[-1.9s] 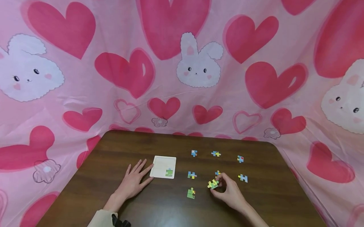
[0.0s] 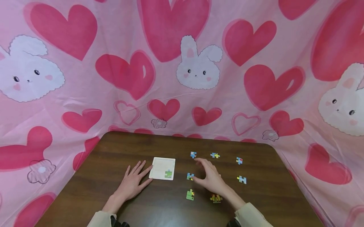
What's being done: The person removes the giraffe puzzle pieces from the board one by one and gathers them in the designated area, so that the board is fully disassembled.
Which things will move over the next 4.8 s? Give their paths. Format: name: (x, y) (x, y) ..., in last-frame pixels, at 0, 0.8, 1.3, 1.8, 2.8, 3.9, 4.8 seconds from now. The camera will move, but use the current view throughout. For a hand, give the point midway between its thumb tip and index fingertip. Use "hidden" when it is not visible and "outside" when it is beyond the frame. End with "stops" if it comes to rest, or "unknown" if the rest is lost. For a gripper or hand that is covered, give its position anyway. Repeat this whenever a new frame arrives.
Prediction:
green corner puzzle piece: (168, 174) (168, 174) (168, 174) (168, 174) (169, 174) (169, 174) (188, 172)
right hand: (193, 171) (169, 174) (166, 178) (168, 177) (167, 177) (169, 175) (188, 175)

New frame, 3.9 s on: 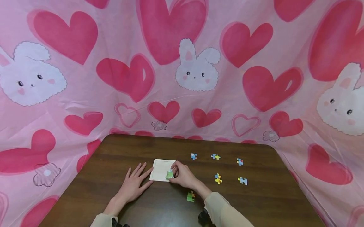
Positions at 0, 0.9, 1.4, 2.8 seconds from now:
green corner puzzle piece: (169, 175) (188, 173) (208, 179) (246, 205)
right hand: (169, 177) (189, 176) (208, 182) (247, 208)

